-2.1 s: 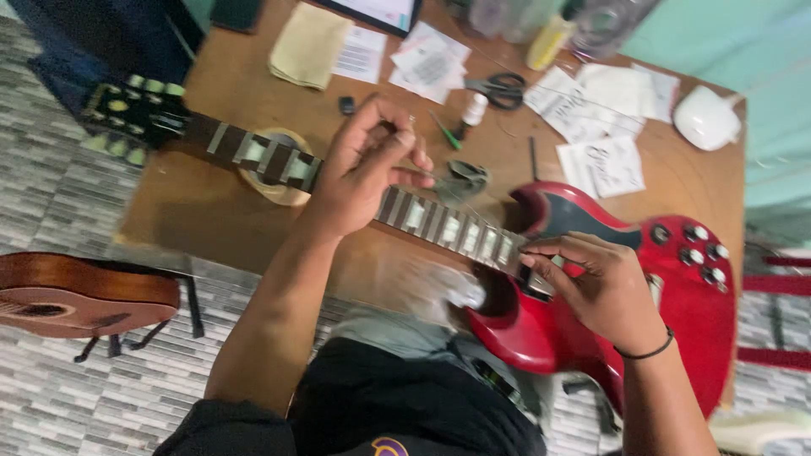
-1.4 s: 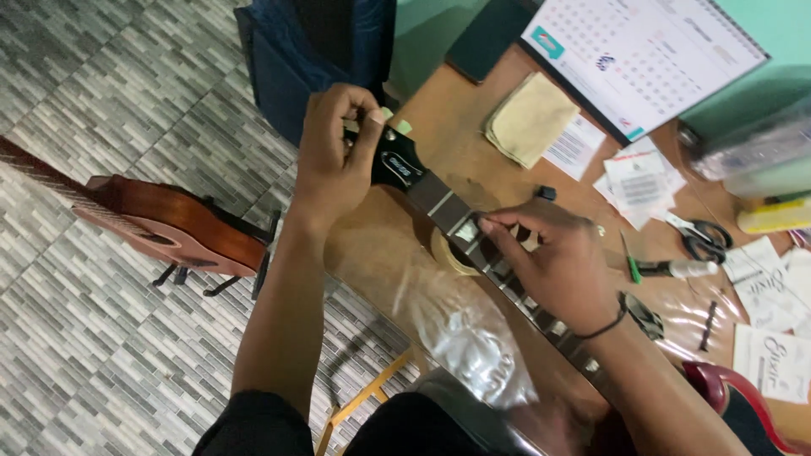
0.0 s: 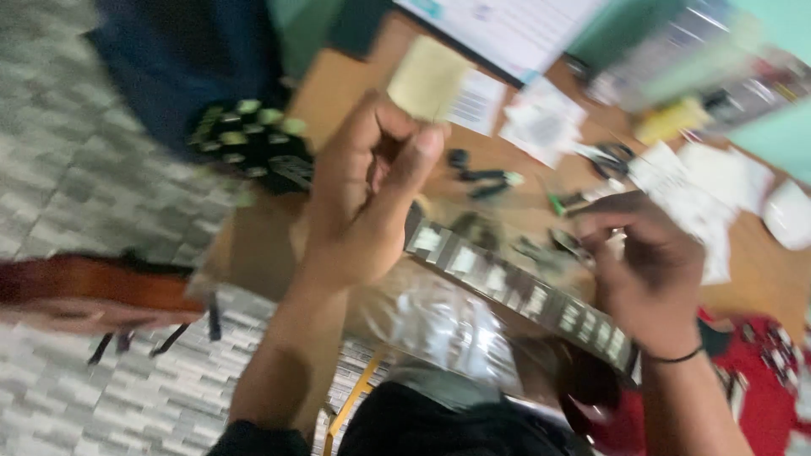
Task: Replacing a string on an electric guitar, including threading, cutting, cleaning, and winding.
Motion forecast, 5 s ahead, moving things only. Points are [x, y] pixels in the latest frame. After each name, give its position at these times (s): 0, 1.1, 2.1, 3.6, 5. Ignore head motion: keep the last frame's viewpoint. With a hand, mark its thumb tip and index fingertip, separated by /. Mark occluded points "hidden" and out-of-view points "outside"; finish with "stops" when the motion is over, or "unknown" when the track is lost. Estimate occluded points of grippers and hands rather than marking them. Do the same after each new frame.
thin metal guitar string: [507, 177] [654, 188] [609, 139] outside outside
left hand: [431, 141]/[408, 166] [615, 147]/[597, 154] [590, 125]/[571, 146] outside outside/[810, 270]
right hand: [588, 225]/[584, 230] [619, 226]/[615, 223] [532, 209]/[518, 196] outside/[804, 339] outside

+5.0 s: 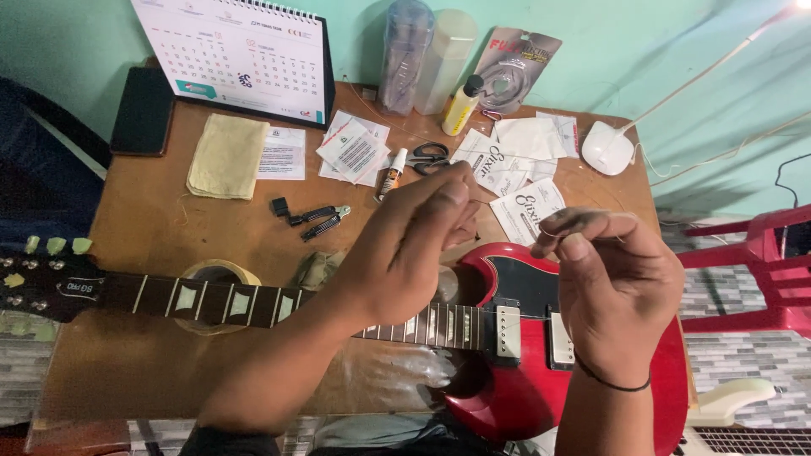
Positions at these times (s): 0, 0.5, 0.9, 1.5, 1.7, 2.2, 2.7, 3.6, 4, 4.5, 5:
thin metal guitar string: [520, 215] [539, 239] [537, 235] [541, 234] [537, 232] [539, 233] [517, 236] [513, 259] [514, 256] [513, 268] [507, 227]
left hand: [458, 188]/[457, 228] [500, 217]/[513, 231] [502, 231]/[513, 234] [501, 227]/[510, 243] [502, 228]/[506, 245] [514, 239]/[525, 238] [513, 228]/[516, 240] [517, 252]/[513, 268] [513, 248]/[504, 274] [508, 248]/[489, 273] [491, 227]/[482, 240]
right hand: [571, 241]/[574, 238] [581, 267]/[575, 269] [593, 263]/[586, 266] [593, 259]/[585, 259] [585, 253]/[583, 253] [557, 237]/[567, 241] [513, 244]/[516, 256] [504, 280]/[521, 231] [506, 282]/[548, 235] [530, 300]/[530, 277] [511, 234]/[523, 244]

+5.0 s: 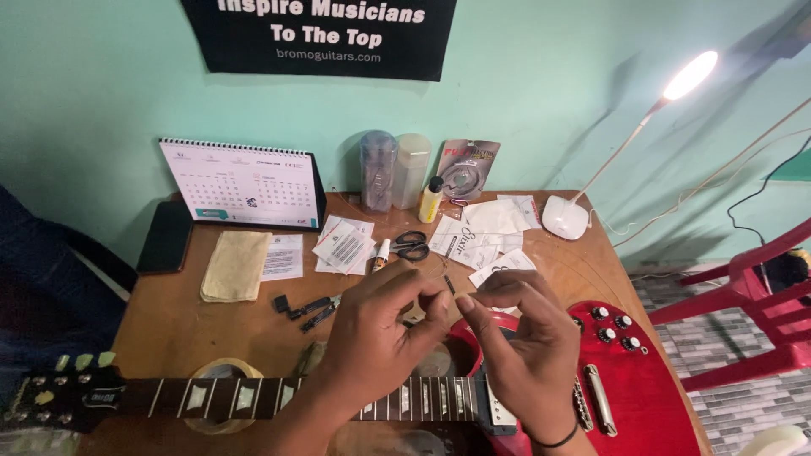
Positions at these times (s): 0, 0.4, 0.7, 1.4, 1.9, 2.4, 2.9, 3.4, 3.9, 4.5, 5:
thin metal guitar string: [456, 296] [448, 318] [444, 325] [453, 307] [361, 256] [317, 234] [327, 233] [386, 243] [419, 262] [425, 281] [424, 282]
black string winder with cutter: [308, 309] [308, 309] [308, 309] [308, 309] [320, 299] [333, 289] [345, 279] [467, 297] [510, 285] [442, 291] [430, 293]
left hand: [440, 298]/[435, 309] [441, 311]/[433, 320] [438, 307]/[430, 322] [438, 295]/[428, 313] [329, 232]/[326, 252] [290, 226]/[282, 254] [299, 230]/[295, 253] [356, 241]/[347, 263] [404, 265]/[391, 287] [413, 276]/[403, 295] [414, 277]/[400, 299]
right hand: [463, 302]/[474, 309] [454, 330]/[452, 303] [457, 338]/[462, 325] [471, 317]/[479, 315] [400, 286]/[412, 291] [310, 327]/[328, 319] [347, 294]/[354, 291] [481, 297]/[480, 281] [548, 256]/[530, 252] [437, 308]/[433, 271] [433, 306]/[427, 260]

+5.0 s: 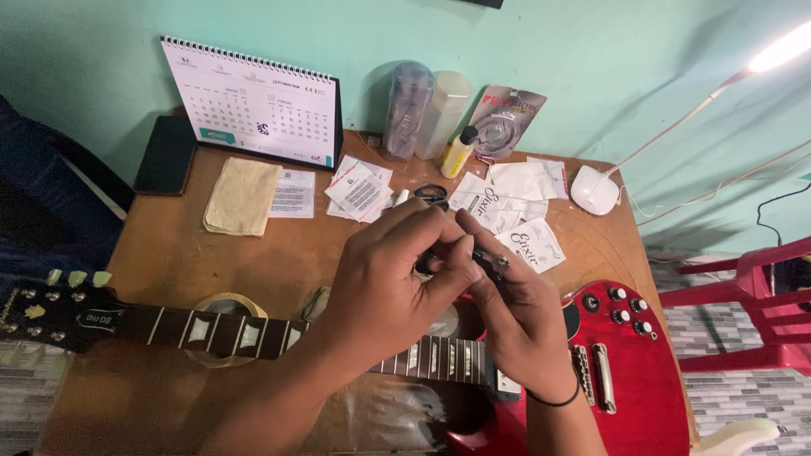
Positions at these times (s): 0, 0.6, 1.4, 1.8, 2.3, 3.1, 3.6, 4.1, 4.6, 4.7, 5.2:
thin metal guitar string: [476, 246] [483, 247] [493, 252] [495, 252] [495, 252] [487, 247] [426, 184] [372, 168] [390, 197] [408, 210] [509, 293]
black string winder with cutter: [483, 260] [485, 255] [475, 232] [474, 232] [480, 238] [490, 247] [433, 197] hidden hidden hidden [352, 247]
left hand: [466, 239]/[445, 261] [465, 238]/[453, 255] [481, 250]/[466, 268] [481, 250]/[463, 273] [474, 251]/[463, 275] [468, 247]/[460, 269] [414, 177]/[402, 196] [360, 161]/[353, 189] [377, 193]/[387, 215] [397, 208]/[397, 235] [503, 292]/[499, 308]
right hand: [471, 271]/[469, 220] [466, 265]/[480, 205] [473, 266]/[495, 203] [472, 267]/[492, 202] [476, 271]/[501, 202] [475, 252]/[496, 200] [421, 198]/[442, 149] [363, 227]/[367, 217] [393, 216]/[388, 207] [413, 212]/[405, 203] [508, 320]/[518, 306]

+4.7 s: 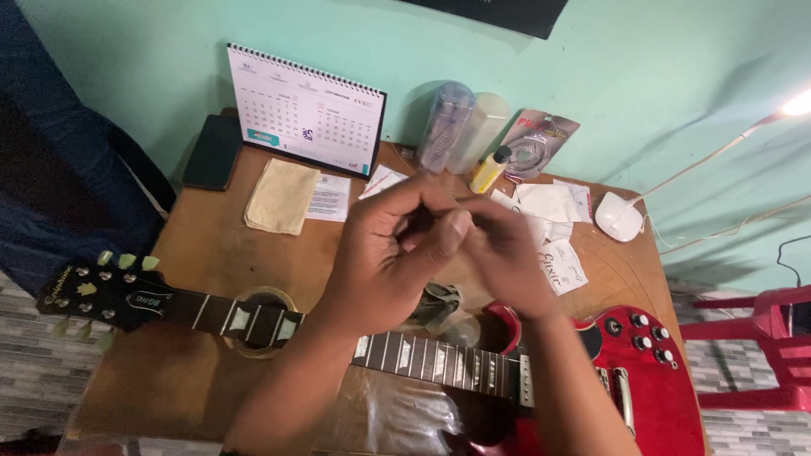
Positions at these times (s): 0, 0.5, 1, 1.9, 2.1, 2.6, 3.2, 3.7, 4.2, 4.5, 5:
thin metal guitar string: [471, 218] [558, 303] [559, 308] [574, 294] [578, 301] [560, 297] [549, 279] [546, 267] [548, 272] [556, 284] [560, 310]
left hand: [464, 215]/[458, 241] [556, 301]/[546, 317] [561, 312]/[550, 326] [569, 304]/[570, 297] [571, 311]/[577, 303] [560, 300]/[547, 310] [546, 282]/[538, 286] [542, 274]/[533, 281] [544, 276]/[530, 289] [555, 290]/[545, 292] [555, 310]/[550, 310]
right hand: [452, 222]/[445, 214] [555, 329]/[563, 317] [568, 345]/[570, 333] [577, 315]/[599, 306] [575, 321]/[600, 315] [569, 315]/[598, 324] [553, 280]/[553, 258] [552, 273]/[557, 265] [564, 288]/[558, 285] [567, 295]/[568, 291] [570, 319]/[564, 312]

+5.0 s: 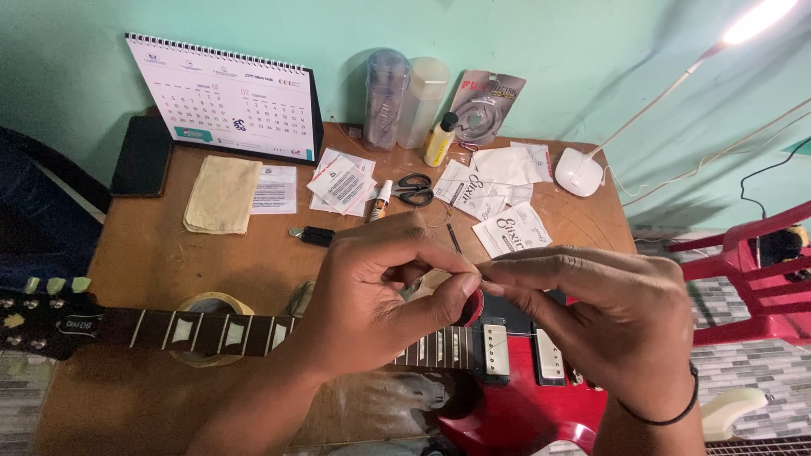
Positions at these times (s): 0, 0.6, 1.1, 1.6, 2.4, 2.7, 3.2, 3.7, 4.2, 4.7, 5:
thin metal guitar string: [480, 277] [486, 292] [480, 276] [439, 226] [412, 210] [450, 225] [455, 207] [443, 197] [437, 195] [448, 205] [449, 214]
grey cleaning cloth: hidden [401, 293] [401, 293] [401, 293] [428, 242] [483, 225] [481, 234] [453, 233] [436, 239] [440, 293] [469, 270]
left hand: [471, 279]/[469, 279] [475, 291]/[473, 292] [471, 280]/[472, 277] [435, 230]/[434, 226] [408, 211]/[404, 212] [440, 225]/[441, 227] [447, 211]/[449, 213] [436, 199]/[432, 202] [430, 197]/[427, 203] [442, 210]/[435, 213] [447, 213]/[444, 216]
right hand: [494, 285]/[488, 279] [496, 306]/[498, 298] [507, 280]/[493, 279] [448, 238]/[454, 229] [435, 247]/[446, 249] [512, 224]/[491, 206] [467, 218]/[458, 230] [468, 232]/[444, 228] [455, 243]/[465, 247] [471, 246]/[465, 217] [472, 241]/[474, 228]

